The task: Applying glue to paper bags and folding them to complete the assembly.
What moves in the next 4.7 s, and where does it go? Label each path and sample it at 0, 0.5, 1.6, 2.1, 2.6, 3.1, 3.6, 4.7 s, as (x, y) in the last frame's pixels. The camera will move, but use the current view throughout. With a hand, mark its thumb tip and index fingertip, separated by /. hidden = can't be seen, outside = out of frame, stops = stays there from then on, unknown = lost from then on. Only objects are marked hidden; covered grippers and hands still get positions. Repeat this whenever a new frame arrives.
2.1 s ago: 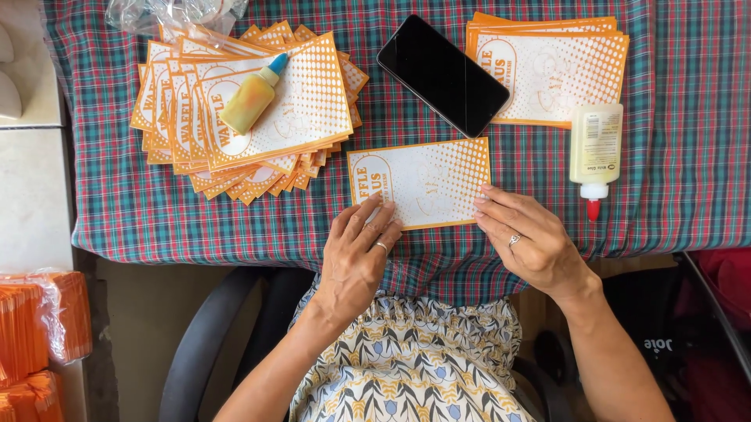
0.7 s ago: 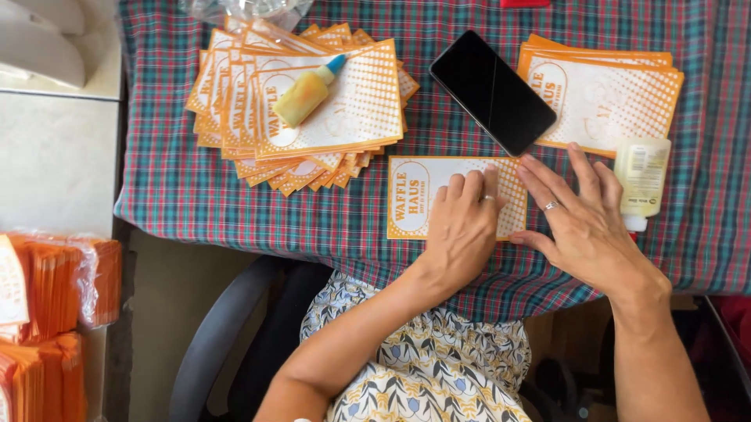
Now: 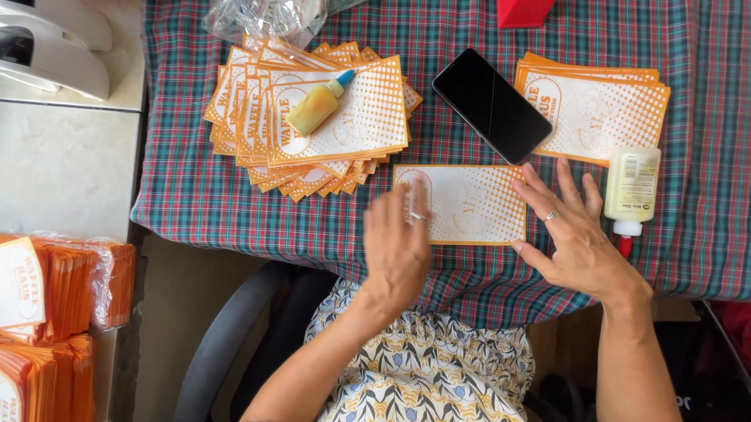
orange and white paper bag: (460, 205) (430, 248) (341, 117) stops
orange and white paper bag: (593, 117) (593, 117) (588, 119) (672, 100) (479, 198) (476, 199) (477, 209) (467, 210)
small yellow glue bottle with blue cap: (317, 105) (323, 100) (334, 100) (324, 107) stops
left hand: (426, 214)/(421, 175) (353, 128)/(319, 94) (352, 120)/(335, 92) (375, 147)/(372, 130) (473, 242)/(472, 227) (469, 242)/(466, 235) (470, 218)/(460, 214) (509, 220)/(513, 195)
right hand: (516, 246)/(517, 180) (458, 275)/(421, 243) (620, 121)/(674, 110) (734, 114)/outside (538, 190)/(540, 183) (581, 211)/(574, 199) (551, 231)/(520, 230) (531, 250)/(527, 249)

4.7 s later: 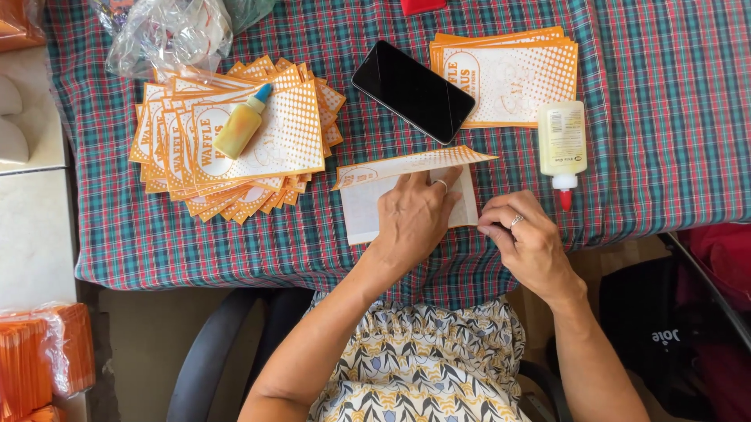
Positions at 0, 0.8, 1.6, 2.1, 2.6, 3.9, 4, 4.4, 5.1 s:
large glue bottle with red nozzle: (562, 147) (562, 147) (535, 160) (559, 157) hidden (531, 166) (536, 188) (570, 209) (464, 230)
left hand: (452, 198)/(451, 174) (457, 235)/(445, 187) (455, 215)/(439, 150) (459, 225)/(440, 151) (458, 225)/(439, 153) (461, 249)/(438, 151) (461, 251)/(437, 153) (456, 226)/(438, 152) (423, 195)/(423, 196)
right hand: (480, 223)/(476, 223) (499, 212)/(512, 189) (516, 169)/(545, 154) (534, 162)/(572, 142) unknown

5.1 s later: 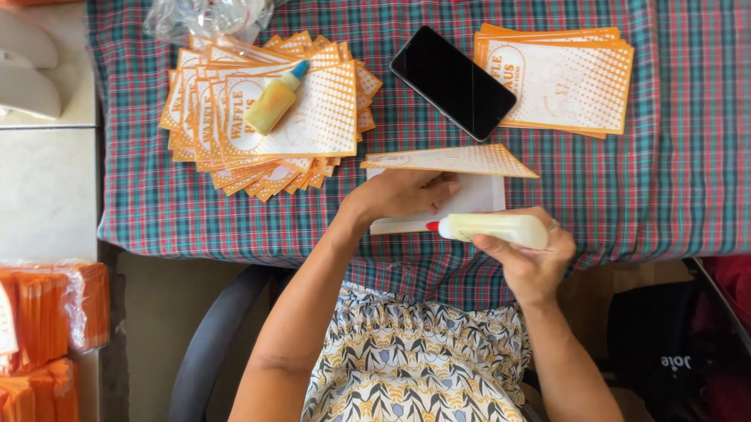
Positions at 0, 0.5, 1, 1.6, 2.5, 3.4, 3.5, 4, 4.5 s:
orange and white paper bag: (440, 188) (437, 188) (434, 189) (431, 185) (432, 188) (433, 191) (432, 192) (437, 190) (254, 116)
orange and white paper bag: (559, 86) (559, 86) (559, 86) (559, 86) (559, 86) (559, 86) (559, 86) (556, 87) (645, 31)
large glue bottle with red nozzle: (494, 230) (552, 210) (575, 174) (583, 183) stops
left hand: (452, 190)/(450, 191) (454, 203)/(464, 194) (393, 237)/(401, 226) (391, 228)/(399, 223) (397, 244)/(399, 225) (377, 184)/(365, 154) (378, 182)/(362, 152) (469, 271)/(455, 182) (212, 165)/(223, 119)
right hand: (476, 237)/(499, 222) (529, 213)/(565, 182) (554, 186)/(557, 182) (493, 217)/(485, 217) (496, 224)/(491, 174) (498, 226)/(488, 152) (498, 227)/(490, 151) (588, 104)/(640, 74) (657, 101)/(679, 90)

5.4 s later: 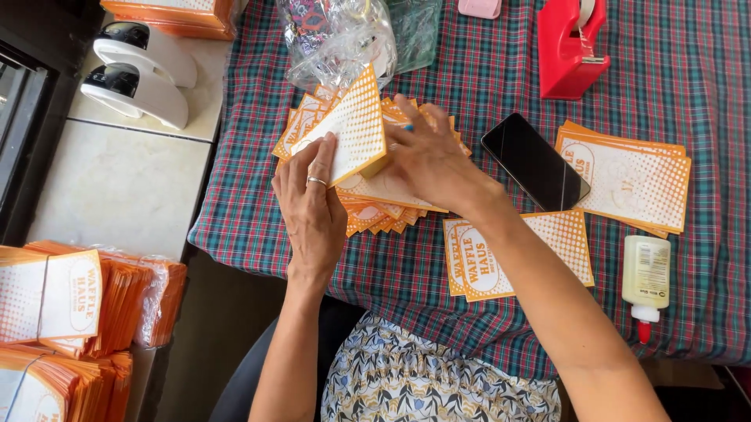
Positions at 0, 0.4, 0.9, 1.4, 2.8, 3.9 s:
orange and white paper bag: (346, 135) (378, 157) stops
small yellow glue bottle with blue cap: (375, 166) (482, 78) (416, 168) stops
left hand: (320, 172)/(328, 138) (405, 211)/(386, 155) (510, 285)/(505, 272) (505, 291)/(513, 283) (545, 264)/(564, 256) (555, 297)/(563, 256)
right hand: (391, 165)/(366, 138) (473, 98)/(486, 75) (582, 175)/(588, 161) (668, 278)/(693, 259) (580, 294)/(576, 284) (586, 293)/(590, 283)

